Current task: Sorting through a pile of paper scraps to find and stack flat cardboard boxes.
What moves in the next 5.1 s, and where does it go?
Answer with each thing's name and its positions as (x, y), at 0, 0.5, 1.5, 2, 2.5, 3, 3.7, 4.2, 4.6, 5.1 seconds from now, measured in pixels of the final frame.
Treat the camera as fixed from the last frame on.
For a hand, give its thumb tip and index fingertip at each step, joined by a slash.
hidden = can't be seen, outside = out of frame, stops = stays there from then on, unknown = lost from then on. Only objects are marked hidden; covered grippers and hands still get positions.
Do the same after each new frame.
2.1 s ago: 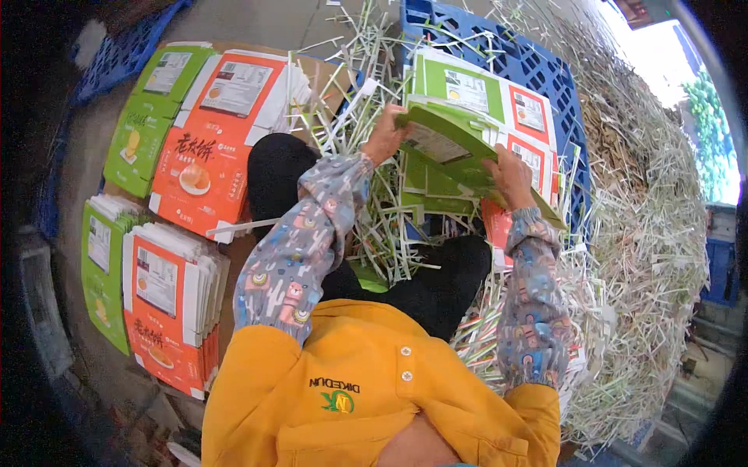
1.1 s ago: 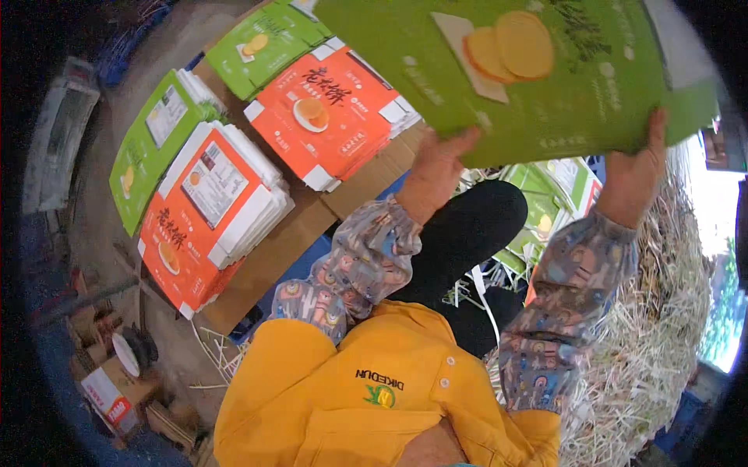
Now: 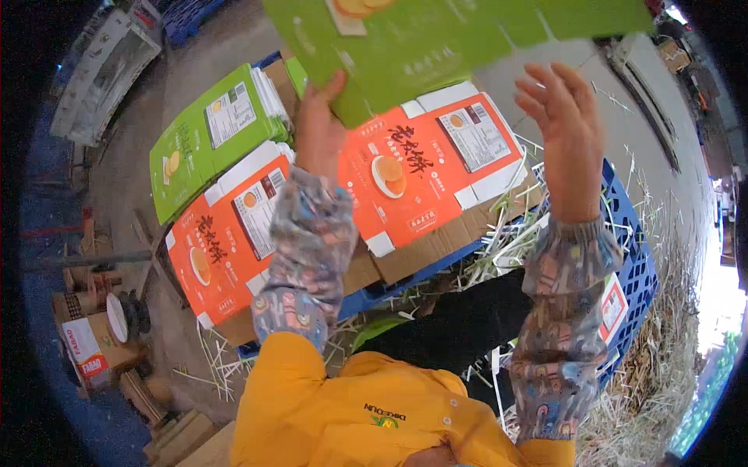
green flat cardboard boxes: (444, 29) (376, 65) (401, 77) stops
orange flat cardboard boxes: (559, 363) (559, 363) (559, 363) (546, 363) (552, 358) (535, 347) (517, 331) (524, 339) (532, 351) (541, 337)
bunch of paper trim strips: hidden hidden hidden hidden hidden hidden (476, 394) (482, 401) (481, 403) (475, 409)
left hand: (336, 75)/(331, 59) (316, 104)/(315, 97) (322, 117)/(319, 115) (489, 132)/(488, 114) (565, 310)/(569, 303) (522, 343)/(520, 338) (498, 341)/(493, 336) (507, 355)/(506, 349) (514, 372)/(518, 358) (530, 352)/(529, 346)
right hand: (559, 86)/(549, 70) (587, 264)/(581, 263) (548, 364)/(546, 366) (509, 402)/(509, 405) (532, 401)/(531, 399) (518, 402)/(516, 395) (517, 416)/(513, 412) (512, 429)/(512, 423) (506, 411)/(506, 403) (494, 412)/(491, 407)

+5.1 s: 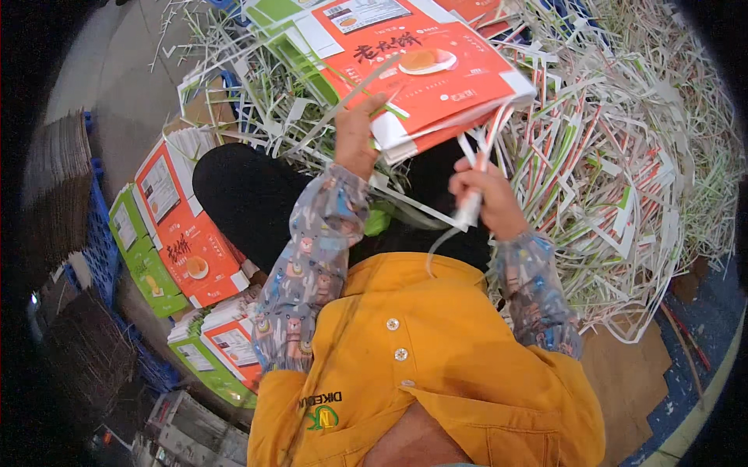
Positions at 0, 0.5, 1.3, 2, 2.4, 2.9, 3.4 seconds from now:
orange flat cardboard boxes: (400, 49) (379, 43) (375, 55) (381, 54) (423, 45) (447, 56) (482, 60)
left hand: (381, 94)/(378, 90) (346, 94)/(347, 92) (368, 100)/(364, 94) (380, 106)/(378, 98) (320, 158)/(315, 148) (381, 99)/(384, 112) (281, 124)/(282, 125)
right hand: (468, 169)/(461, 168) (664, 114)/(671, 115) (442, 123)/(443, 119) (468, 112)/(448, 114) (515, 89)/(513, 78) (530, 116)/(535, 98) (572, 122)/(563, 110)

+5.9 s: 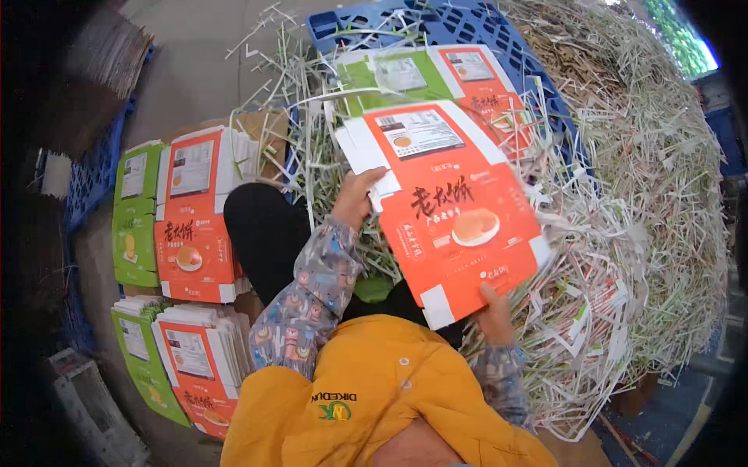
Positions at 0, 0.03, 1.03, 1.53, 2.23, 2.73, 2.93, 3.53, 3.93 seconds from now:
orange flat cardboard boxes: (444, 193) (442, 188) (446, 175) (428, 170) (433, 206) (424, 211) (418, 205) (330, 162) (290, 145)
left hand: (384, 172)/(387, 164) (384, 169)/(387, 160) (376, 165)/(374, 136) (353, 160)/(349, 137) (381, 211)/(380, 201) (372, 205)/(372, 195) (364, 194)/(365, 182) (229, 138)/(248, 105) (215, 141)/(220, 120)
right hand: (482, 287)/(488, 270) (482, 289)/(483, 274) (571, 79)/(551, 66) (542, 142)/(525, 127) (490, 216)/(487, 205) (492, 235)/(485, 243) (490, 240)/(486, 236) (593, 200)/(596, 196) (441, 214)/(433, 212)

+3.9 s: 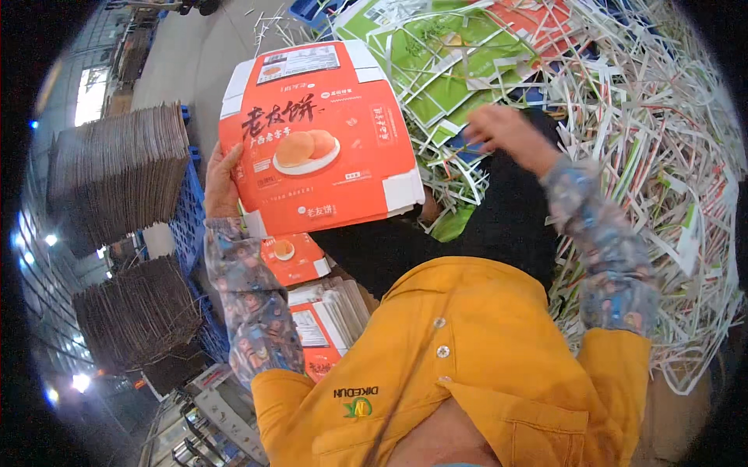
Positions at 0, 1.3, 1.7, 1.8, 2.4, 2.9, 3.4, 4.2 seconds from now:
orange flat cardboard boxes: (306, 117) (340, 173) (357, 163) (355, 172) (328, 186) (329, 135) (445, 23) outside
left hand: (238, 146)/(238, 130) (288, 208)/(285, 197) (290, 208)/(286, 194) (289, 204)/(285, 187) (273, 201)/(273, 185) (256, 179)/(252, 159) (374, 79)/(366, 69) (329, 95)/(313, 105)
right hand: (480, 118)/(473, 119) (498, 49)/(488, 57) outside (642, 119)/(617, 88) (437, 87)/(436, 97) (351, 47)/(348, 44) outside outside

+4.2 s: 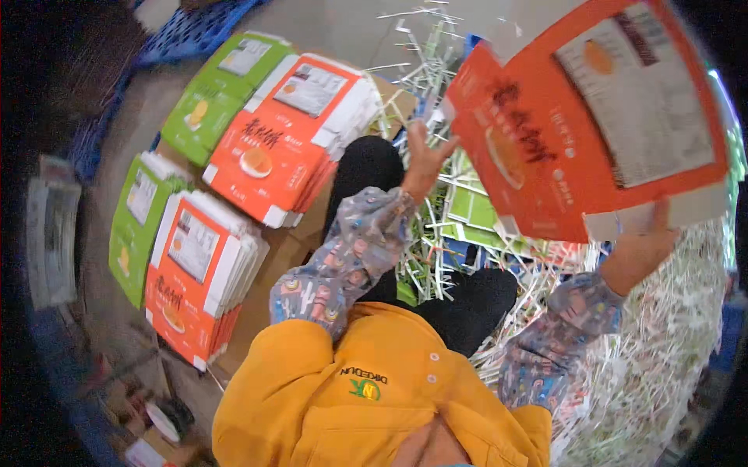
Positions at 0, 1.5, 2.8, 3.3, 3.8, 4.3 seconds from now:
orange flat cardboard boxes: (573, 128) (280, 125) stops
green and orange printed cardboard sheets: (485, 198) (485, 198) (485, 198) (485, 198) (485, 198) (525, 174)
left hand: (455, 141)/(427, 121) (285, 200)/(247, 180) (405, 165)/(408, 152) (462, 249)/(475, 228) (449, 255)/(447, 254) (442, 223)/(442, 215)
right hand: (660, 200)/(664, 192) (487, 218)/(484, 220) (515, 323)/(520, 316) (519, 352)/(523, 344) (481, 245)/(480, 249) (496, 236)/(492, 240)

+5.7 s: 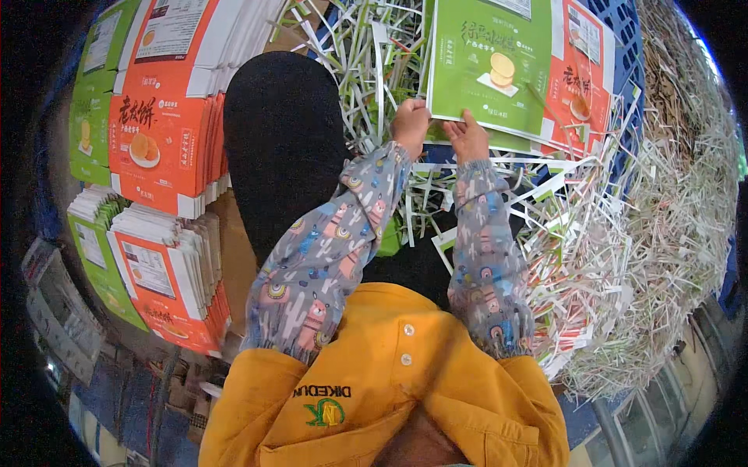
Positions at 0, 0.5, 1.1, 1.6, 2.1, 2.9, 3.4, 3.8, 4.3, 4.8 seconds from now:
green and orange printed cardboard sheets: (520, 56) (526, 45) (503, 38) (494, 38) (518, 45) (496, 42) (564, 73) (579, 110) (654, 130) (723, 224)
left hand: (430, 110)/(430, 104) (431, 98)/(437, 98) (430, 106)/(433, 99) (444, 100)/(445, 98) (430, 110)/(430, 102) (445, 93)/(450, 97) (419, 65)/(441, 76) (410, 36)/(405, 44) (416, 27)/(411, 20) (455, 79)/(465, 81)
right hand: (470, 111)/(462, 112) (531, 111)/(525, 108) (480, 112)/(472, 113) (486, 116)/(476, 113) (515, 106)/(510, 99) (497, 115)/(490, 112) (537, 166)/(535, 153) (522, 219)/(514, 205) (527, 234)/(519, 224) (505, 194)/(501, 180)

